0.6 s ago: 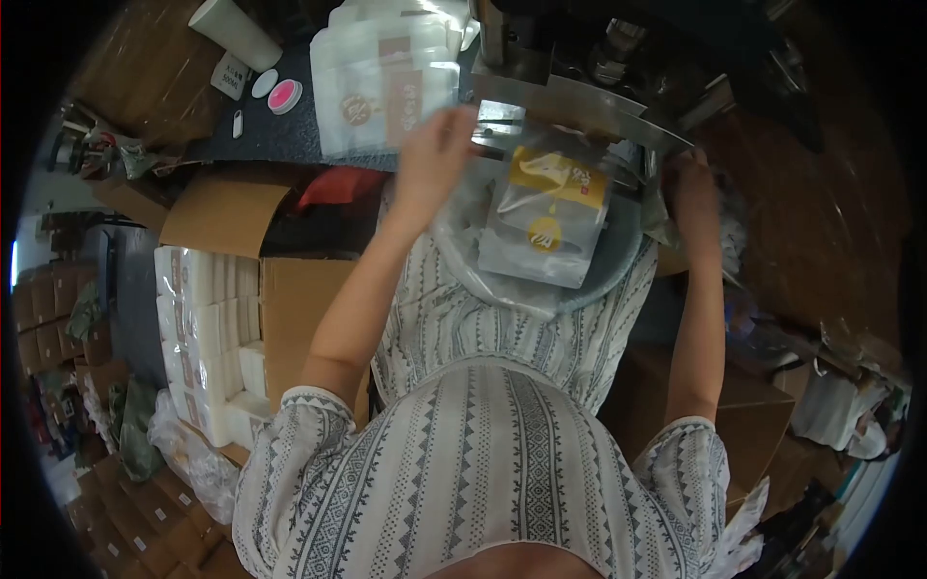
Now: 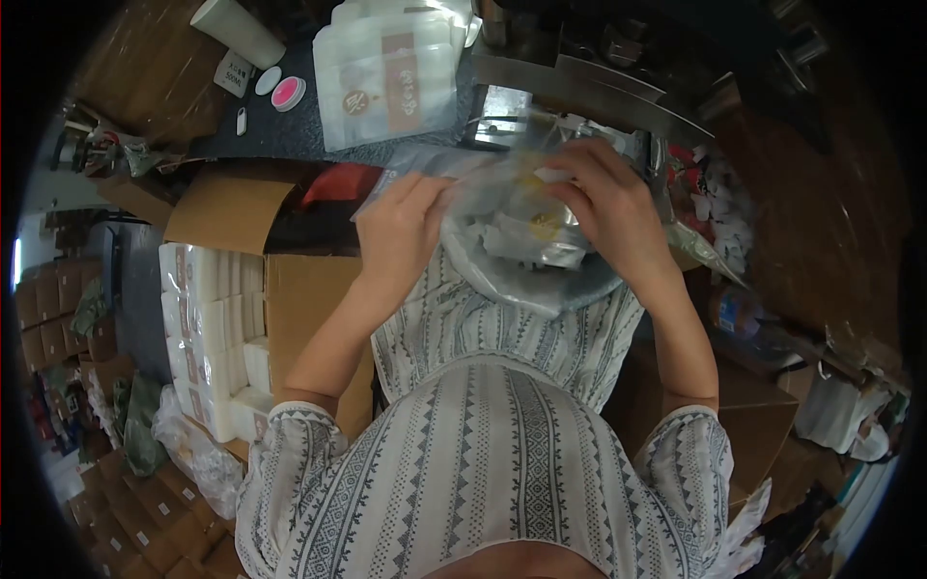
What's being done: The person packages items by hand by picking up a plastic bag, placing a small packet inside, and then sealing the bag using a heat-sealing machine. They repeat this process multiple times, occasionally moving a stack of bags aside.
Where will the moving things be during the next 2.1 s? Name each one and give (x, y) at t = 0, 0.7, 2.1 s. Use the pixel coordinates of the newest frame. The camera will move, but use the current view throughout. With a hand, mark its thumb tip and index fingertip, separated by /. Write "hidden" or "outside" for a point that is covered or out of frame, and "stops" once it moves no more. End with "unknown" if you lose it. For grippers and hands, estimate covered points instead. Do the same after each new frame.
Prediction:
translucent plastic bag with yellow print: (461, 181) (549, 208) (549, 208)
translucent printed plastic bag: (385, 91) (385, 91) (394, 122)
left hand: (442, 190)/(439, 181) (469, 120)/(453, 106) (429, 167)/(421, 125)
right hand: (554, 191)/(561, 161) (689, 202)/(689, 182) (694, 202)/(686, 172)

